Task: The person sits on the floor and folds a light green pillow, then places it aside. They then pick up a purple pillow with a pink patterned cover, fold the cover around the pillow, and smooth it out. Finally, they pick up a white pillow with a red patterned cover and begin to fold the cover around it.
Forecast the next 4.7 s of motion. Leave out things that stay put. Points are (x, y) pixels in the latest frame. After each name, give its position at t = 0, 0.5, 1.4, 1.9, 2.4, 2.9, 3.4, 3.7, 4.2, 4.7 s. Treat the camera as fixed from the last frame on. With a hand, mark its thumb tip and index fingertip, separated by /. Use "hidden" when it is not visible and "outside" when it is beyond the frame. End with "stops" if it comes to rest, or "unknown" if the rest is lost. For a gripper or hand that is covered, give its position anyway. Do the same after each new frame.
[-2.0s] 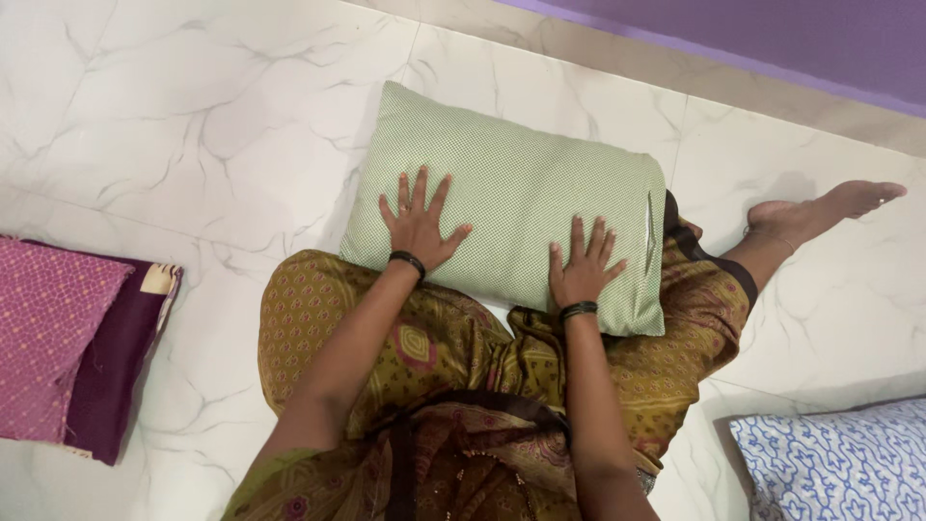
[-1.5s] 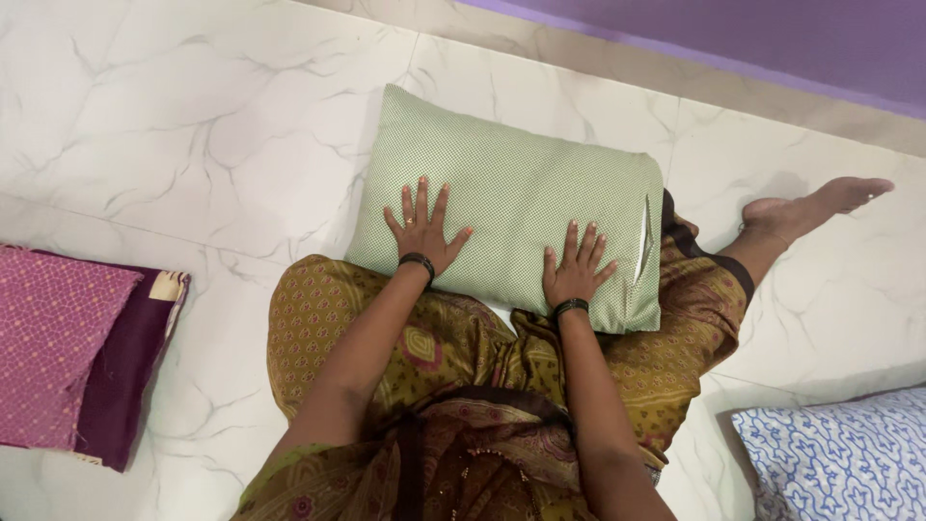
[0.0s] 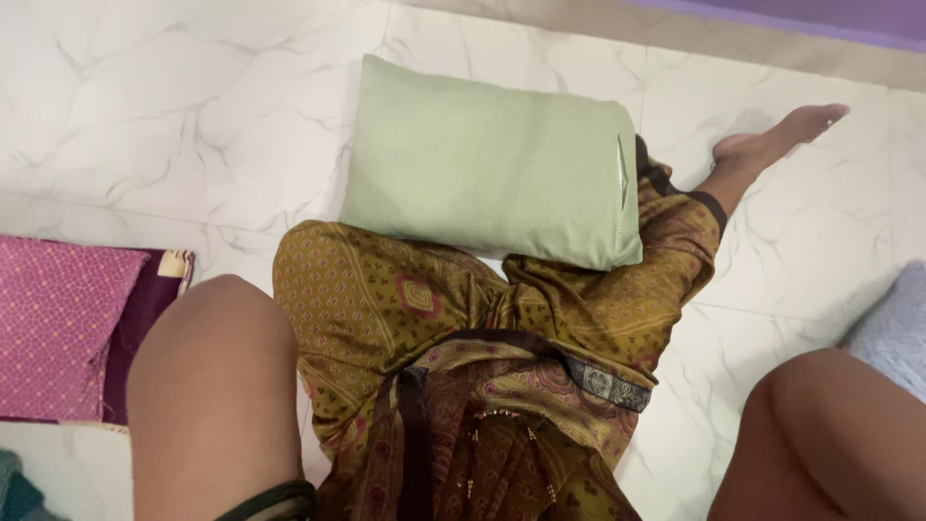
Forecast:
left hand: (326, 272)/(310, 235) (341, 267)/(318, 229) (485, 178)/(480, 142) (486, 187)/(481, 150) (484, 190)/(478, 152) (452, 119)/(430, 87) (441, 115)/(406, 86) (438, 156)/(406, 120) (439, 166)/(408, 131) (494, 199)/(475, 153)

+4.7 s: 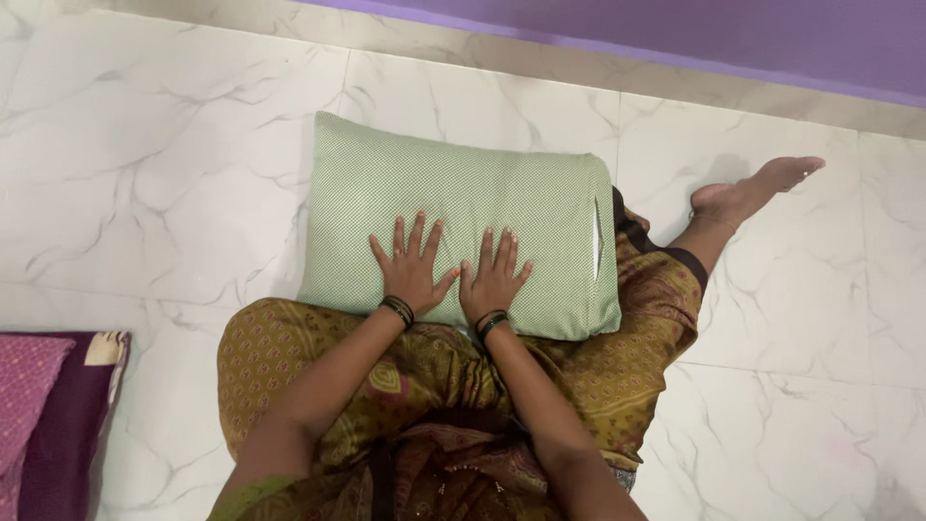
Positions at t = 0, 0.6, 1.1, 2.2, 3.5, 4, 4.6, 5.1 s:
light green pillow: (460, 232) (460, 232) (460, 232) (454, 236) (897, 343) (845, 428) (828, 432) (828, 432)
dark purple leaf-print pillow: (61, 423) (61, 423) (61, 423) (61, 423) (61, 423) (61, 423) (61, 423) (40, 320)
left hand: (454, 268)/(433, 222) (450, 264)/(431, 217) (418, 244)/(381, 207) (353, 231)/(305, 224) (363, 215)/(366, 220) (374, 229)/(372, 228) (205, 253)/(218, 253) (95, 363)/(148, 349)
right hand: (467, 259)/(493, 228) (488, 256)/(507, 226) (537, 253)/(560, 229) (539, 268)/(563, 250) (902, 463)/(900, 394) (772, 424)/(747, 417) (756, 352)/(729, 337) (715, 324)/(705, 320)

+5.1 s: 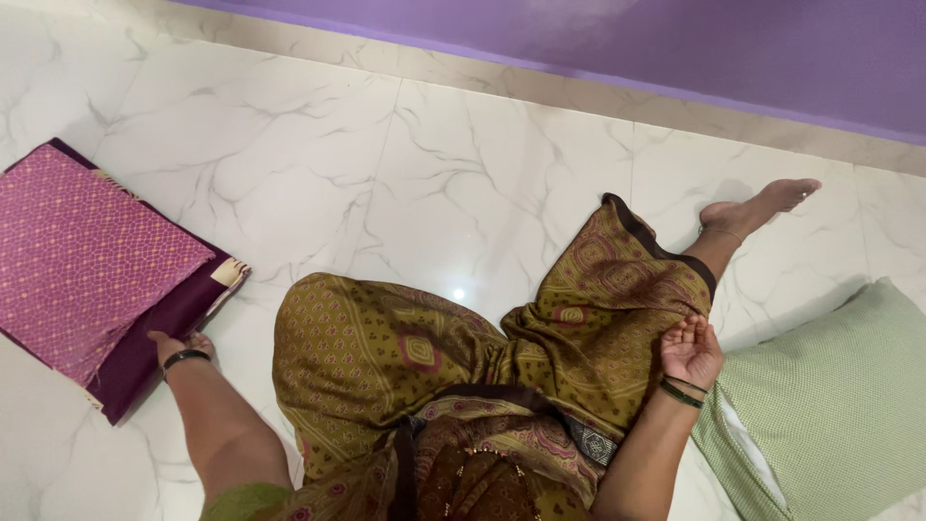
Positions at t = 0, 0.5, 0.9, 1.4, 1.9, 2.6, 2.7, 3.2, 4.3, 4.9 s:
dark purple leaf-print pillow: (101, 278) (148, 243) (348, 190) (513, 222) (514, 223) (510, 223) (499, 225) stops
pink patterned pillow cover: (87, 260) (126, 232) (342, 176) (522, 212) (518, 210) (512, 213) (511, 214) (507, 215) (537, 231) (518, 224)
left hand: (137, 329)/(183, 322) (251, 221)/(264, 251) (431, 254)/(419, 281) (459, 290)/(458, 295) (424, 268)/(405, 253) (441, 269)/(431, 266) (447, 274)/(438, 267) (449, 285)/(444, 280) (444, 290)/(439, 268) (416, 243)/(413, 242)
right hand: (712, 323)/(703, 319) (684, 310)/(677, 307) (678, 306)/(670, 304) (664, 304)/(659, 301) (527, 307)/(553, 284) (522, 301)/(532, 284) (516, 303)/(520, 291) (516, 296)/(520, 293) (670, 320)/(668, 306) (615, 296)/(646, 281)

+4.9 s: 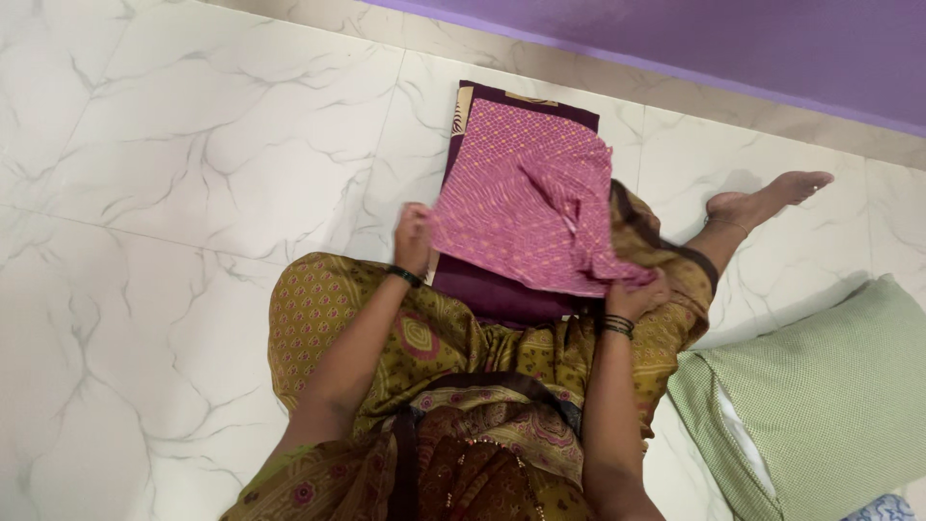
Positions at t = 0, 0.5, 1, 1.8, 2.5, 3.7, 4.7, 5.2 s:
pink patterned pillow cover: (532, 203) (493, 204) (508, 207) (472, 219) (469, 211) (537, 254) (548, 142) (549, 145)
left hand: (427, 218)/(425, 217) (417, 226)/(387, 230) (424, 225)/(383, 217) (455, 251)/(448, 240) (450, 241)/(455, 222) (391, 200)/(401, 198) (426, 197)/(422, 198) (473, 247)/(475, 240)
right hand: (626, 279)/(659, 265) (559, 275)/(566, 263) (611, 275)/(616, 256) (604, 287)/(603, 282) (464, 303)/(474, 261) (665, 301)/(647, 266) (518, 303)/(512, 280) (529, 237)/(532, 227)

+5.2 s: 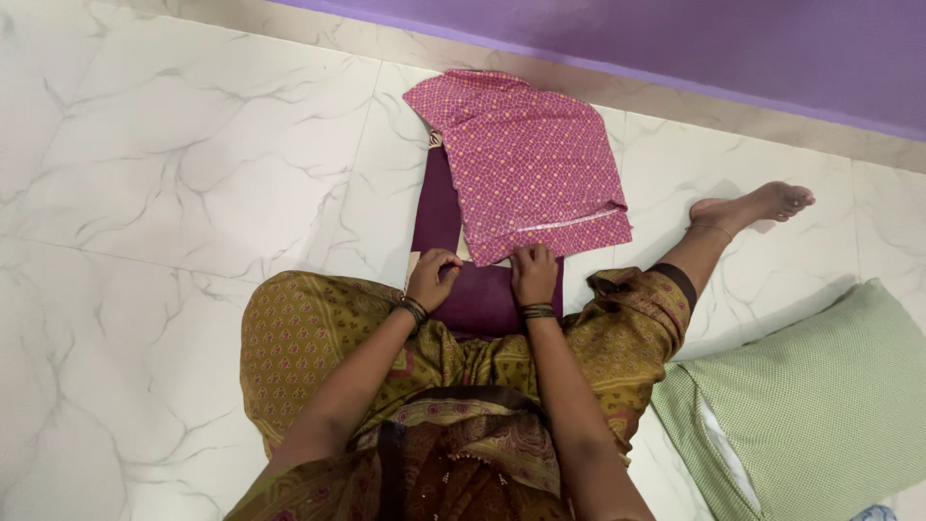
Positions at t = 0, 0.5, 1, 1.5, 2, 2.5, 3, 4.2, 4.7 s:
pink patterned pillow cover: (528, 169) (506, 185) (504, 185) (478, 197) (463, 206) (482, 206) (473, 211) (476, 224) (513, 178)
left hand: (457, 270)/(458, 263) (437, 270)/(441, 253) (439, 283)/(440, 282) (385, 248)/(375, 241) (368, 251)/(363, 231) (402, 251)/(403, 242) (419, 270)/(412, 255) (420, 249)/(408, 262) (403, 187)/(401, 155)
right hand: (513, 259)/(515, 249) (483, 275)/(484, 268) (513, 258)/(545, 229) (573, 249)/(569, 244) (533, 279)/(535, 267) (580, 259)/(573, 255) (591, 255)/(584, 252) (592, 237)/(583, 237) (641, 219)/(652, 209)

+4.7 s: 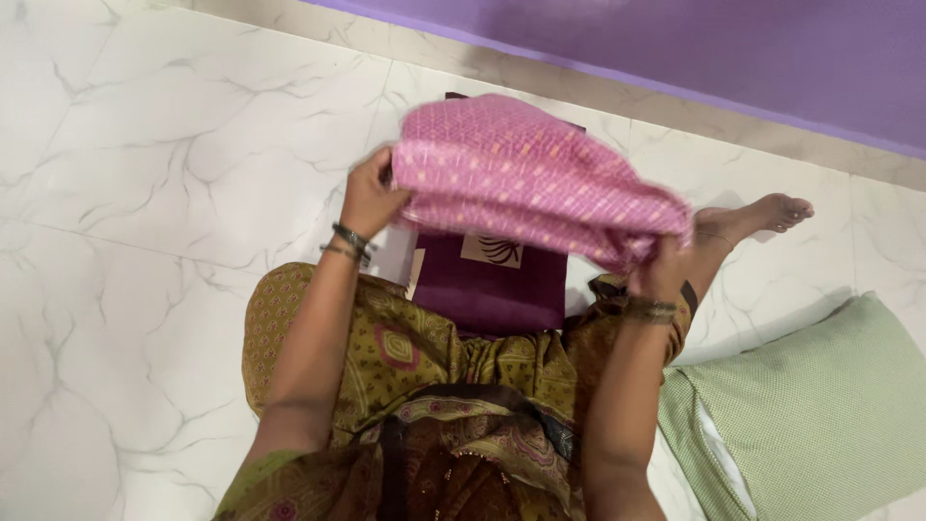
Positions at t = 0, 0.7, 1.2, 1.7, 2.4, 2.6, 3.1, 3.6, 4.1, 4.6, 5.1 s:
dark purple leaf-print pillow: (496, 221) (496, 221) (496, 221) (496, 221) (496, 221) (496, 221) (496, 221) (496, 221) (498, 214) (468, 291) (462, 309)
pink patterned pillow cover: (528, 177) (501, 229) (502, 236) (477, 249) (469, 264) (477, 269) (474, 275) (515, 206) (494, 234) (468, 302) (502, 180)
left hand: (416, 183)/(416, 151) (404, 236)/(411, 233) (438, 270)/(436, 261) (383, 227)/(395, 226) (391, 238)/(401, 229) (412, 263)/(410, 247) (409, 238)/(413, 231) (431, 232)/(411, 208) (421, 241)/(408, 229) (394, 286)/(376, 257) (421, 142)/(418, 115)
right hand: (653, 222)/(664, 212) (569, 283)/(557, 273) (598, 278)/(595, 270) (522, 316)/(526, 304) (528, 318)/(536, 308) (566, 286)/(562, 277) (542, 291)/(548, 287) (595, 270)/(613, 249) (571, 265)/(575, 251) (542, 340)/(539, 310) (592, 194)/(614, 155)

